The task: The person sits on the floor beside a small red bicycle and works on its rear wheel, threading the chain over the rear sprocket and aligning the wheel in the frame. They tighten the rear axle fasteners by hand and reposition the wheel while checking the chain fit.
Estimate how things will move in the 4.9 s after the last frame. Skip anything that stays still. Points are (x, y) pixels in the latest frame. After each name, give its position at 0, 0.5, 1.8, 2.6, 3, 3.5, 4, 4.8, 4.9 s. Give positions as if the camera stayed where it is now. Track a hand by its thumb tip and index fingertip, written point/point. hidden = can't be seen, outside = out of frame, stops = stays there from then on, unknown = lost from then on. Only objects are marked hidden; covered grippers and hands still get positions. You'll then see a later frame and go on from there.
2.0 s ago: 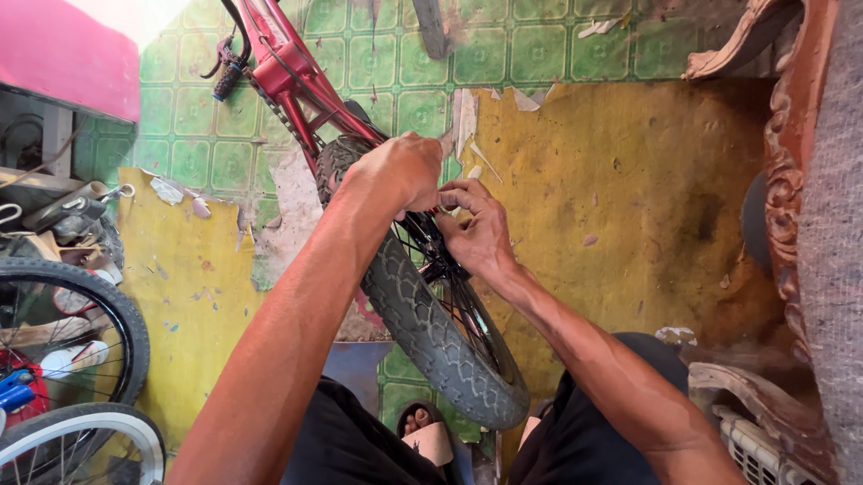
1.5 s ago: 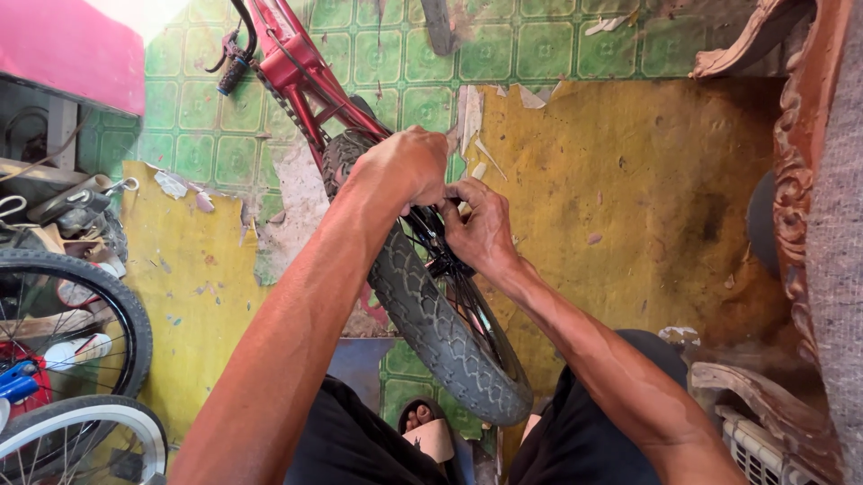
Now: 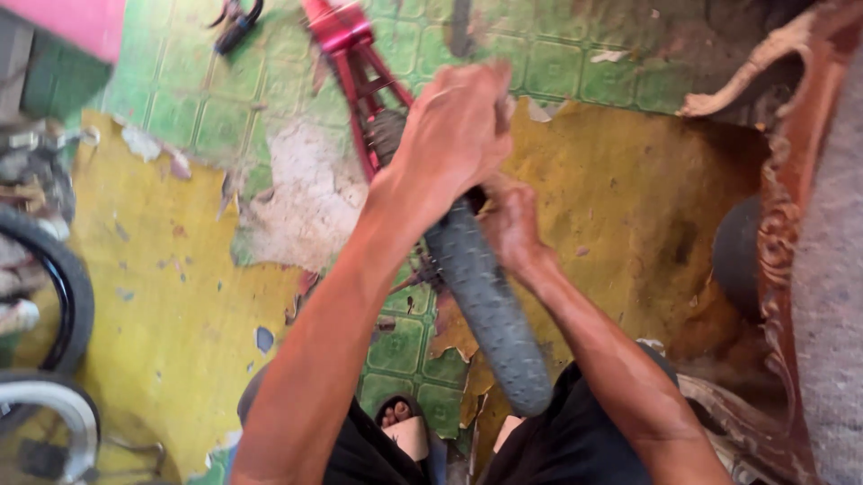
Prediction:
small red bicycle: (402, 151) (439, 162) (456, 155) stops
left hand: (486, 116)/(487, 106) (415, 211)/(412, 206) (463, 220)/(462, 207) (476, 207)/(475, 200) (472, 204)/(476, 201) (473, 205)/(477, 200) (475, 206)/(474, 201) (470, 199)/(469, 203) (470, 199)/(469, 204)
right hand: (476, 193)/(468, 174) (519, 197)/(510, 181) (539, 186)/(530, 177) (548, 182)/(539, 175) (551, 182)/(542, 175) (549, 183)/(540, 178) (554, 180)/(545, 176) stops

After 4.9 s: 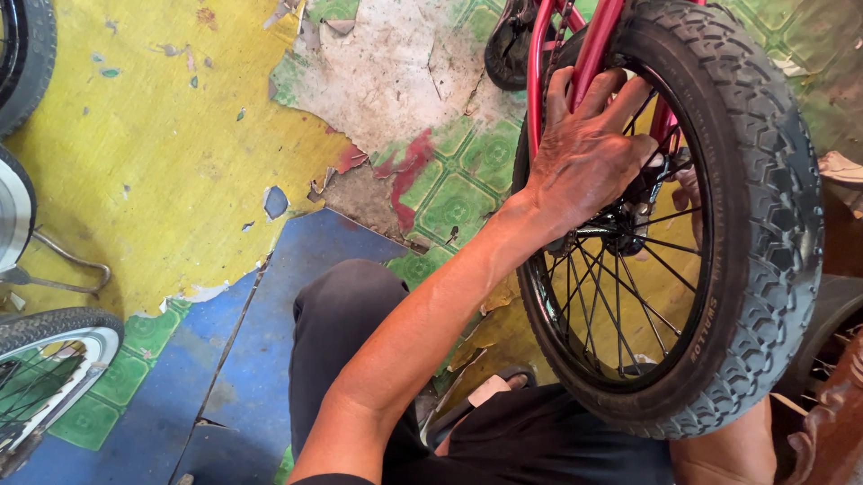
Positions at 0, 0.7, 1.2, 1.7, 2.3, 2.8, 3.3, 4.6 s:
small red bicycle: (636, 97) (640, 95) (638, 97) (630, 104) (587, 54) (579, 46) stops
left hand: (637, 160)/(631, 164) (648, 162)/(638, 159) (647, 167)/(636, 159) (636, 166)/(635, 150) (585, 151)/(577, 135) (553, 139)/(549, 132) (553, 137)/(547, 131) (560, 137)/(558, 128)
right hand: (709, 176)/(696, 168) (706, 178)/(692, 173) (703, 178)/(688, 173) (685, 173)/(671, 168) (640, 147)/(622, 158) (627, 159)/(631, 146) (633, 148)/(628, 155) (639, 135)/(626, 147)

